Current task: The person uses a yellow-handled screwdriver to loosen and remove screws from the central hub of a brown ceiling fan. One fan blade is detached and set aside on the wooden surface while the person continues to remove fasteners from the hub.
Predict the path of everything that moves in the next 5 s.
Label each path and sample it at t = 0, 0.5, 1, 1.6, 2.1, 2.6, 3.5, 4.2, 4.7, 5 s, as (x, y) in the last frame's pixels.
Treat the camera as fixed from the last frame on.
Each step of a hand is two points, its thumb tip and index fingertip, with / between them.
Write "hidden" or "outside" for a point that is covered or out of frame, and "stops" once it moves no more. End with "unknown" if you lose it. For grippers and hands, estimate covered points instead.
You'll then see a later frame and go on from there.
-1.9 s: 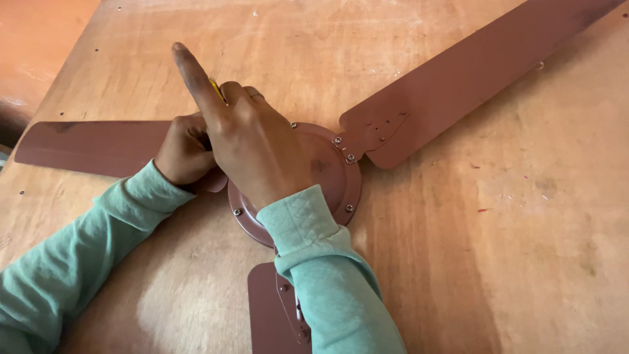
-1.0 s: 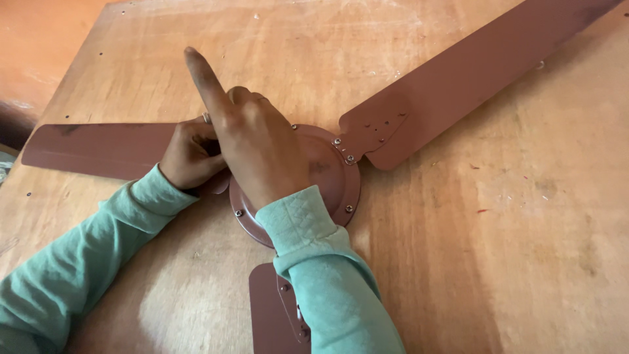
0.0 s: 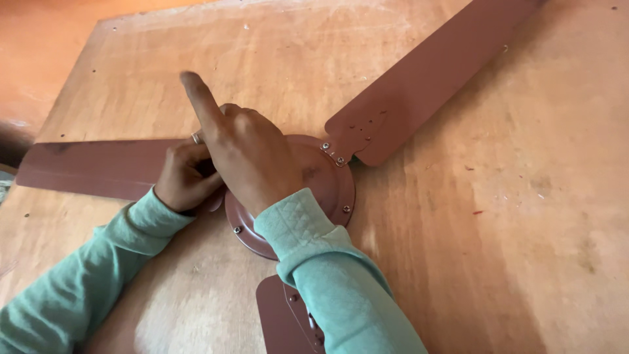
yellow-handled screwdriver: hidden hidden hidden hidden (219, 111) hidden hidden (185, 102) (204, 105) (214, 107)
left hand: (231, 165)/(231, 163) (227, 165)/(226, 153) (232, 164)/(230, 156) (232, 161)/(233, 160) (229, 157)/(232, 146) (228, 163)/(228, 162) (226, 167)/(231, 160) (229, 166)/(225, 169) (228, 168)/(228, 162) (230, 168)/(227, 169)
right hand: (218, 129)/(194, 67) (204, 120)/(195, 73) (216, 127)/(196, 69) (216, 116)/(195, 69) (212, 116)/(192, 74) (217, 127)/(190, 71) (205, 130)/(177, 73) (216, 130)/(194, 77) (202, 139)/(193, 76) (218, 130)/(186, 70)

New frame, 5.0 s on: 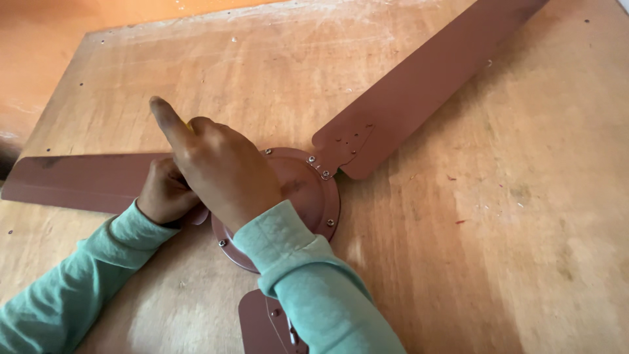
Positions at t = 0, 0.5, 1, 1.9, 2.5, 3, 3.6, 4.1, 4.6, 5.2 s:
left hand: (212, 185)/(210, 186) (210, 177)/(209, 166) (208, 180)/(209, 177) (209, 180)/(211, 168) (209, 179)/(211, 171) stops
right hand: (196, 149)/(160, 93) (171, 149)/(170, 102) (198, 143)/(170, 93) (192, 141)/(158, 90) (192, 143)/(164, 93) (200, 147)/(170, 91) (200, 144)/(171, 101) (186, 146)/(157, 91) (195, 143)/(156, 92) (197, 147)/(159, 90)

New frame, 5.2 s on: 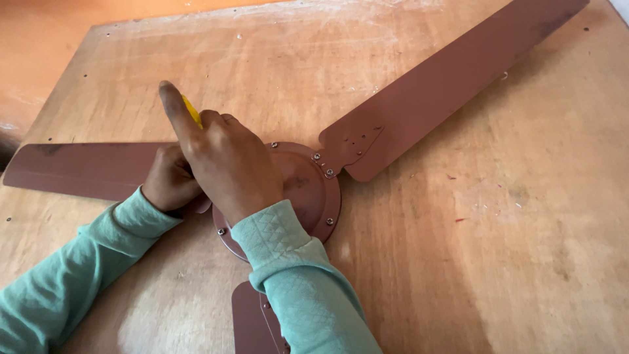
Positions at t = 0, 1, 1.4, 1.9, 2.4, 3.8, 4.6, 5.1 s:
yellow-handled screwdriver: (195, 115) (193, 122) (169, 106) (185, 115) (201, 123) (201, 123) (206, 117) (188, 114)
right hand: (206, 138)/(171, 80) (203, 134)/(173, 82) (205, 128)/(181, 83) (201, 133)/(171, 79) (207, 136)/(185, 85) stops

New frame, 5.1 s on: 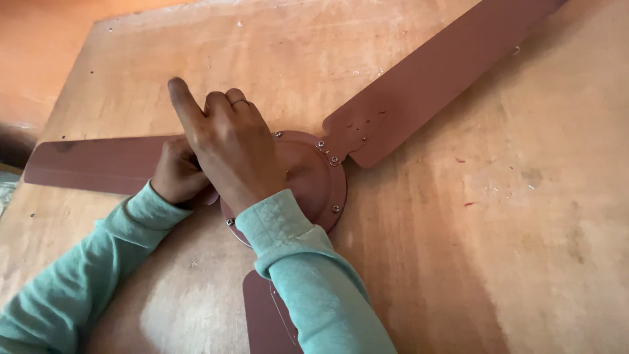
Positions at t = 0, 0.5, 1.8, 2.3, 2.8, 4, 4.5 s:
yellow-handled screwdriver: (190, 108) (171, 106) (199, 112) (208, 110) (205, 110) (181, 106) (204, 114)
right hand: (213, 123)/(183, 75) (202, 126)/(174, 83) (208, 123)/(174, 75) (213, 134)/(182, 78) (197, 122)/(177, 75) (194, 122)/(194, 92) (194, 136)/(179, 80)

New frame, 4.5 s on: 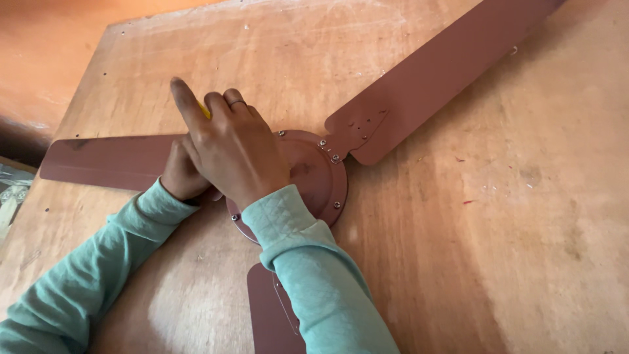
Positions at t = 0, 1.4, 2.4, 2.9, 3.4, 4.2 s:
right hand: (196, 134)/(182, 78) (212, 123)/(186, 72) (213, 128)/(180, 77) (207, 121)/(180, 73) stops

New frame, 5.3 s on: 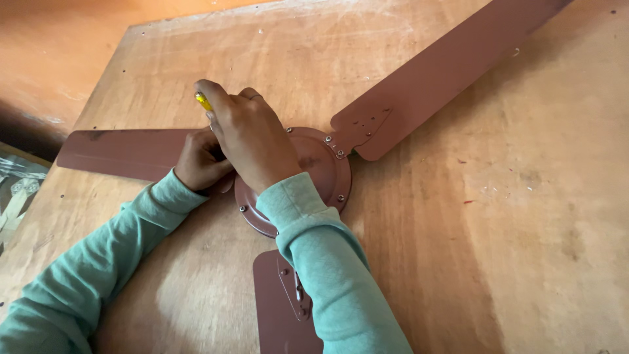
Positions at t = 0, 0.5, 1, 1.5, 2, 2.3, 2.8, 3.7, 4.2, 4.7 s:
yellow-handled screwdriver: (204, 102) (206, 98) (214, 98) (221, 98) (196, 102) hidden hidden hidden hidden hidden
right hand: (214, 117)/(206, 87) (212, 109)/(210, 85) (226, 117)/(199, 70) (227, 119)/(207, 74) (212, 115)/(196, 82) (224, 118)/(205, 76) (216, 118)/(191, 77) (226, 121)/(200, 74) (222, 120)/(202, 83) (222, 115)/(205, 74)

